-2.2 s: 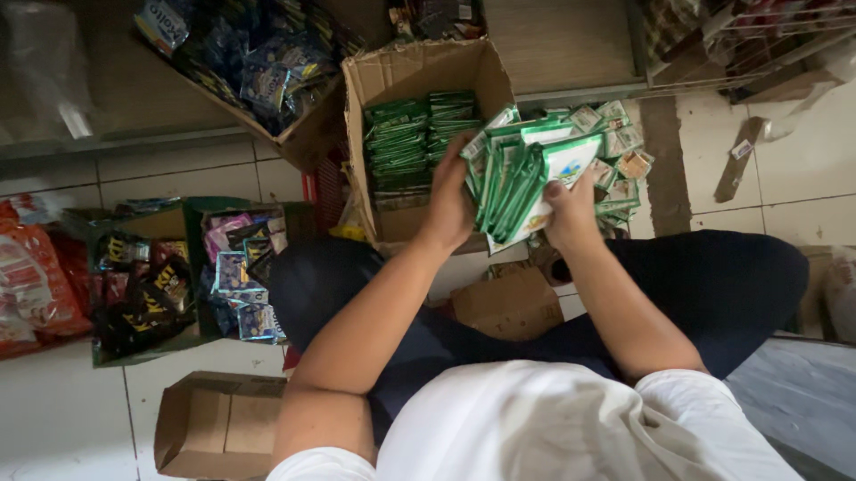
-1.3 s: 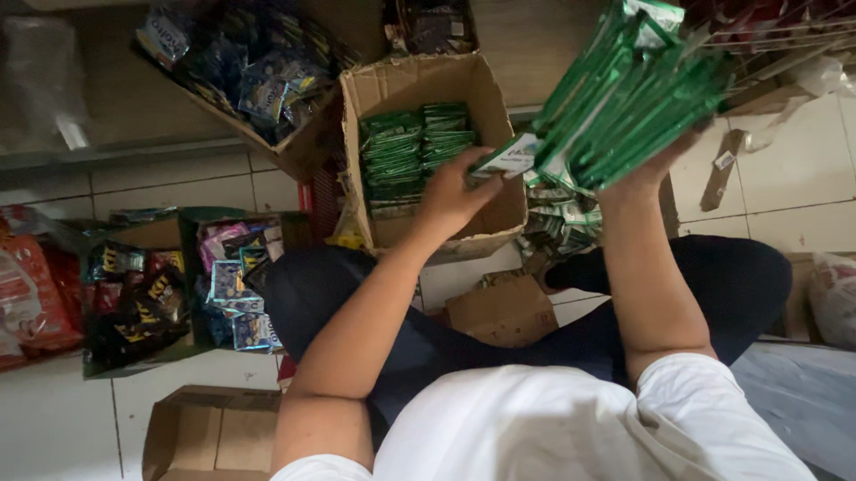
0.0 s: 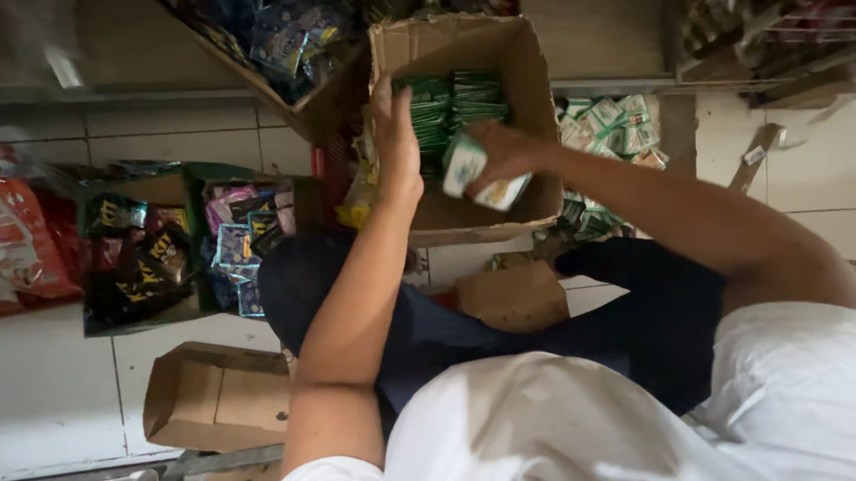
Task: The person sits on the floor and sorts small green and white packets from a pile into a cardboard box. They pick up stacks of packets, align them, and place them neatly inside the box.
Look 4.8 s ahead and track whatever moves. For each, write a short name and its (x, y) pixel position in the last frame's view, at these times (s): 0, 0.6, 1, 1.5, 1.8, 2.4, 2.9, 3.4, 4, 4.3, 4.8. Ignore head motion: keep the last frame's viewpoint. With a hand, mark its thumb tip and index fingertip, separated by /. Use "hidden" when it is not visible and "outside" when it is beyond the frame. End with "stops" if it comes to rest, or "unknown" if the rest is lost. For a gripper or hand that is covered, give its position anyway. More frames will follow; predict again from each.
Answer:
strip of green and white packets: (484, 171) (480, 149) hidden hidden hidden hidden hidden hidden hidden hidden hidden
strip of green and white packets: hidden hidden hidden hidden (589, 163) (602, 202) (595, 208) (559, 174) (629, 168) (598, 174) (571, 168)
left hand: (407, 92)/(388, 70) (462, 117)/(453, 94) (497, 138)/(478, 115) (528, 170)/(528, 133) (535, 187)/(539, 134) (575, 240)/(592, 153) (576, 231)/(575, 181) (549, 195)/(555, 183) (591, 228)/(601, 215) (548, 179)/(556, 183) (524, 153)/(555, 154)
right hand: (474, 194)/(466, 133) (465, 198)/(448, 158) (552, 118)/(551, 84) (545, 166)/(572, 130) (551, 165)/(583, 132) (605, 243)/(616, 173) (610, 243)/(641, 166) (578, 171)/(629, 107) (699, 118)/(695, 119) (714, 143)/(718, 139) (589, 190)/(613, 168)

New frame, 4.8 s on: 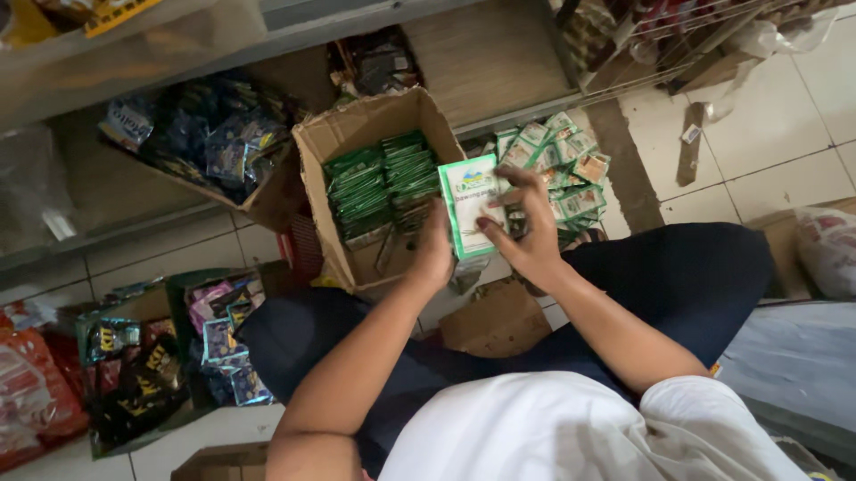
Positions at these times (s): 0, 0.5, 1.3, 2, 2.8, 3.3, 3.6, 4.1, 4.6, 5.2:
strip of green and white packets: (475, 207) (583, 148) (492, 188) (497, 201) (582, 160) (431, 193) (423, 210) (448, 236) (434, 246) (427, 248)
left hand: (439, 203)/(471, 196) (513, 241)/(506, 215) (475, 203)/(463, 174) (434, 200)/(451, 197) (478, 210)/(478, 191) (405, 181)/(406, 152) (330, 172)/(315, 140) (345, 180)/(353, 163) (357, 171)/(364, 159) (388, 175)/(395, 165)
right hand: (482, 225)/(494, 202) (579, 162)/(592, 138) (493, 215)/(504, 164) (504, 223)/(535, 154) (584, 169)/(610, 126) (417, 195)/(428, 151) (404, 219)/(410, 168) (446, 254)/(426, 224) (442, 262)/(412, 239) (439, 258)/(423, 247)

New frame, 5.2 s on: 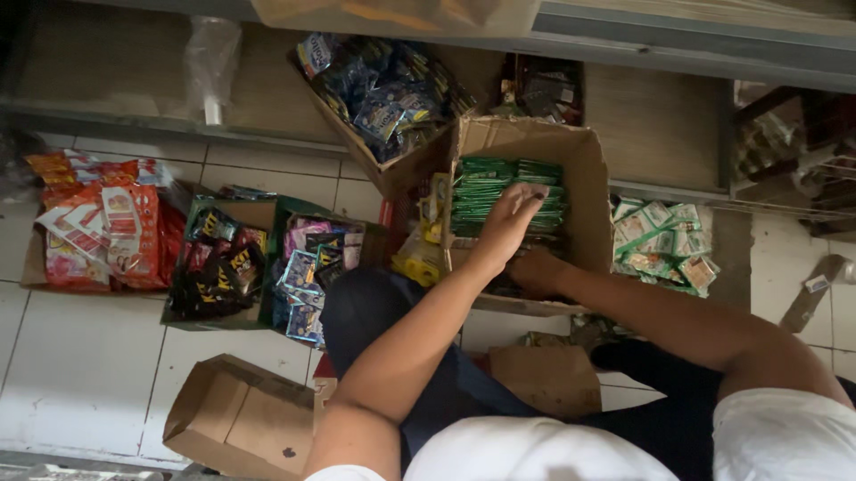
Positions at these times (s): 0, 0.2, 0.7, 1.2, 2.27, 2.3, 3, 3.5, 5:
strip of green and white packets: hidden hidden hidden hidden hidden hidden (641, 235) (661, 255) (584, 217)
left hand: (539, 199)/(546, 192) (555, 215)/(553, 201) (563, 239)/(565, 202) (589, 260)/(591, 208) (648, 317)/(654, 278) (644, 314)/(650, 276) (625, 282)/(626, 233) (631, 286)/(635, 265) (554, 216)/(548, 195)
right hand: (527, 291)/(515, 274) (530, 283)/(523, 262) (564, 266)/(578, 213) (582, 266)/(601, 211) (587, 250)/(602, 225) (587, 252)/(600, 228) (675, 215)/(678, 210) (704, 203)/(697, 203) (605, 227)/(609, 202)

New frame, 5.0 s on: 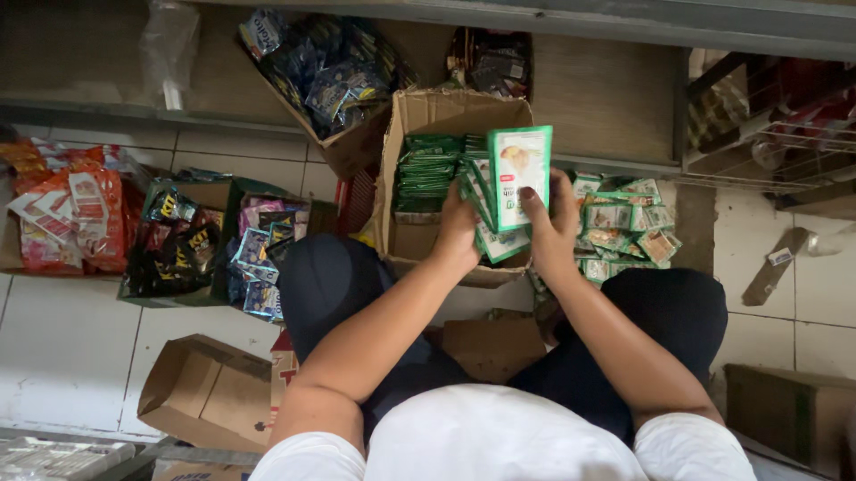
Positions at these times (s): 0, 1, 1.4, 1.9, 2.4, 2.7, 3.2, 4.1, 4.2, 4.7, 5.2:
strip of green and white packets: (511, 187) (496, 197) (503, 207) (453, 199) (441, 230) (442, 237) (447, 188) (539, 193) (537, 193) (462, 200) (443, 210)
left hand: (484, 188)/(482, 169) (509, 194)/(470, 137) (491, 186)/(485, 142) (397, 151)/(384, 120) (407, 150)/(400, 129) (417, 155)/(415, 133) (435, 165)/(436, 151) (436, 235)/(433, 228) (438, 229)/(433, 219) (436, 199)/(428, 188) (437, 173)/(428, 167)
right hand: (525, 194)/(531, 171) (497, 227)/(517, 156) (498, 226)/(512, 175) (460, 228)/(470, 164) (422, 229)/(416, 212) (417, 224)/(414, 204) (447, 205)/(456, 159) (529, 206)/(550, 157) (526, 207)/(550, 158) (465, 225)/(488, 169) (434, 218)/(458, 187)

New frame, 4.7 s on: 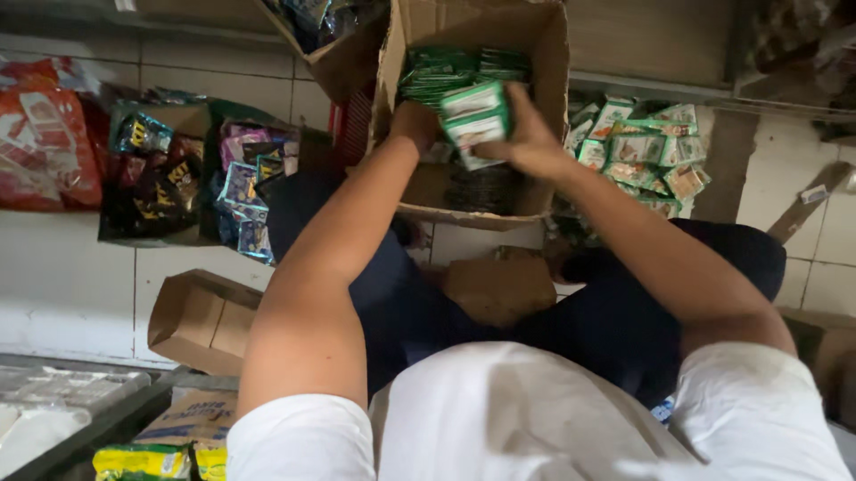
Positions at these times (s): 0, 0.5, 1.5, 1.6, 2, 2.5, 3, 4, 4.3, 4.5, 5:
strip of green and white packets: (476, 123) (453, 134) (441, 158) stops
strip of green and white packets: hidden hidden hidden hidden (564, 114) (562, 121) (729, 161) (741, 159) (626, 202) (673, 193) (760, 133)
left hand: (443, 121)/(433, 107) (443, 89)/(434, 82) (492, 101)/(470, 86) (515, 115)/(493, 93) (530, 164)/(526, 114) (536, 164)/(537, 118) (567, 212)/(587, 156) (566, 182)/(586, 203) (566, 188)/(575, 175) (568, 197)/(553, 189) (581, 204)/(593, 186)
right hand: (478, 152)/(508, 84) (442, 144)/(469, 106) (578, 113)/(579, 81) (629, 108)/(635, 86) (564, 180)/(582, 158) (537, 157)/(542, 126) (647, 184)/(659, 141) (708, 188)/(726, 141) (618, 200)/(692, 149) (585, 210)/(598, 183) (691, 112)/(713, 90)

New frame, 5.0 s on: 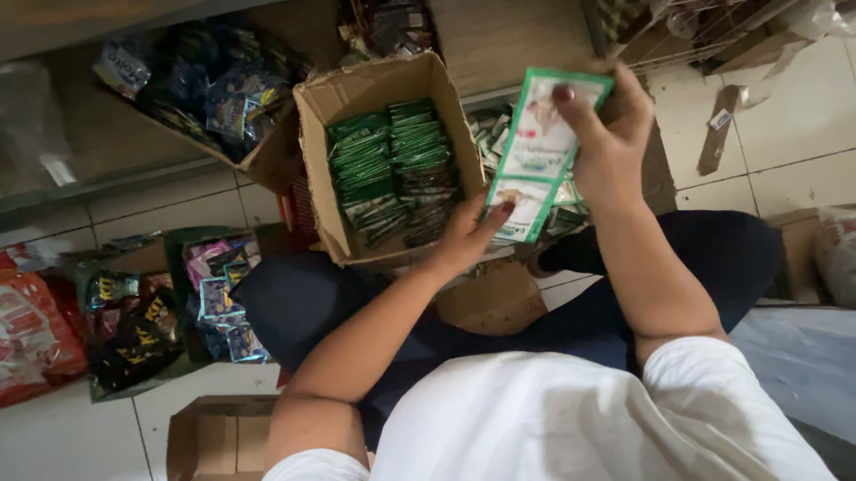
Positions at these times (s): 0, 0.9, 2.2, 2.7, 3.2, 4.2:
strip of green and white packets: (540, 154) (485, 162) (463, 176) (512, 146) (474, 181) (479, 166)
left hand: (510, 210)/(516, 191) (459, 171)/(472, 157) (485, 182)/(474, 141) (466, 167)/(477, 146) (458, 164)/(472, 147) (455, 156)/(466, 139)
right hand: (555, 112)/(564, 90) (512, 177)/(532, 121) (502, 178)/(513, 140) (561, 152)/(580, 103) (513, 179)/(532, 131) (514, 161)/(533, 113)

